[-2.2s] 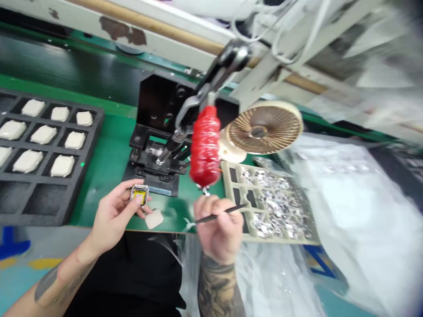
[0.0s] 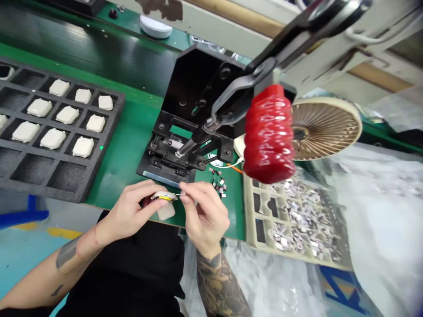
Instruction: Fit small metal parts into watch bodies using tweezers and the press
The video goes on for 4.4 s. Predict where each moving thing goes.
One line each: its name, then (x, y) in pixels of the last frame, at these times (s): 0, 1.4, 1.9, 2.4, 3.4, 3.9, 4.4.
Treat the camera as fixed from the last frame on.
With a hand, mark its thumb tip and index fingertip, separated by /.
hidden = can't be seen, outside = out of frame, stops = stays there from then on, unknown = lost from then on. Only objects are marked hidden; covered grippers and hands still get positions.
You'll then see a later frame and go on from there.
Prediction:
silver watch body: (164, 196) (150, 186) (150, 204) (152, 181) (155, 186) (156, 194) (153, 189)
white square watch cover: (167, 211) (183, 203) (169, 195) (189, 198) (157, 184) (157, 191) (154, 186)
left hand: (166, 201)/(170, 198) (156, 188)/(156, 177) (159, 208)/(167, 201) (156, 188)/(160, 171) (156, 193)/(161, 174) (155, 195)/(162, 182) (164, 198)/(155, 181)
right hand: (183, 194)/(178, 186) (178, 208)/(181, 194) (162, 205)/(161, 183) (191, 199)/(188, 187) (161, 195)/(156, 182) (167, 191)/(162, 187) unknown

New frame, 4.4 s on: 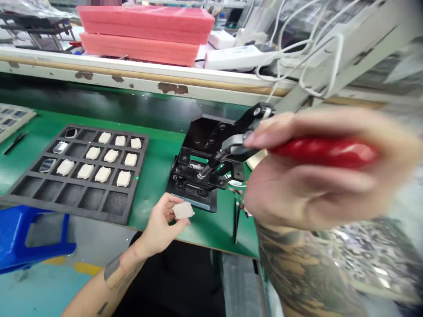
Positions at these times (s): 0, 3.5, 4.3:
left hand: (194, 220)/(183, 205) outside/(261, 308) outside/(258, 308)
right hand: (317, 122)/(275, 107) outside outside

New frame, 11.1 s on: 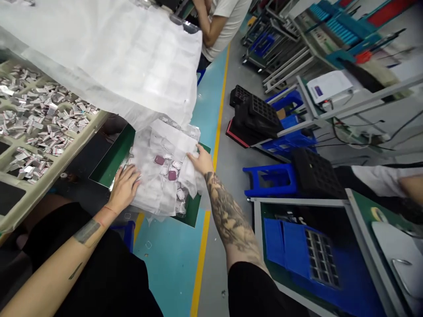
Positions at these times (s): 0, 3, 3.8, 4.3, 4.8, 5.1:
thin white cover sheet: (164, 167) (246, 139) hidden hidden hidden hidden
purple square watch piece: (159, 160) (166, 151) (141, 169) (142, 183) (138, 178) (131, 179)
purple square watch piece: (172, 175) (172, 175) (172, 175) (172, 175) (174, 147) (161, 138)
left hand: (140, 181)/(144, 174) (165, 158)/(169, 158) (148, 170)/(136, 166) (142, 178)/(140, 183) (136, 175)/(137, 177) (128, 176)/(130, 177)
right hand: (190, 154)/(194, 148) (287, 152)/(291, 157) unknown

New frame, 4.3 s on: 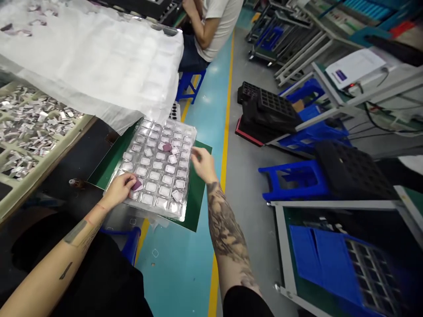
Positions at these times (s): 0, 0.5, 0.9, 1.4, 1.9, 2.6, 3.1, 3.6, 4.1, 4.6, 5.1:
purple square watch piece: (136, 185) (133, 179) (125, 181) (120, 177) (122, 179) hidden hidden hidden hidden hidden hidden
purple square watch piece: (167, 147) (171, 148) (159, 141) (173, 148) hidden hidden hidden hidden hidden hidden hidden
left hand: (136, 180)/(134, 184) (131, 176)/(132, 179) (122, 178)/(125, 179) (121, 178)/(125, 177) (113, 187)/(116, 182) (119, 179)/(126, 176) (119, 174)/(126, 174) (119, 194)/(125, 185) (98, 193)/(100, 184) (113, 189)/(117, 178) (113, 193)/(116, 181)
right hand: (192, 157)/(191, 151) (169, 146)/(169, 145) (160, 142)/(158, 141) (172, 151)/(173, 146) unknown

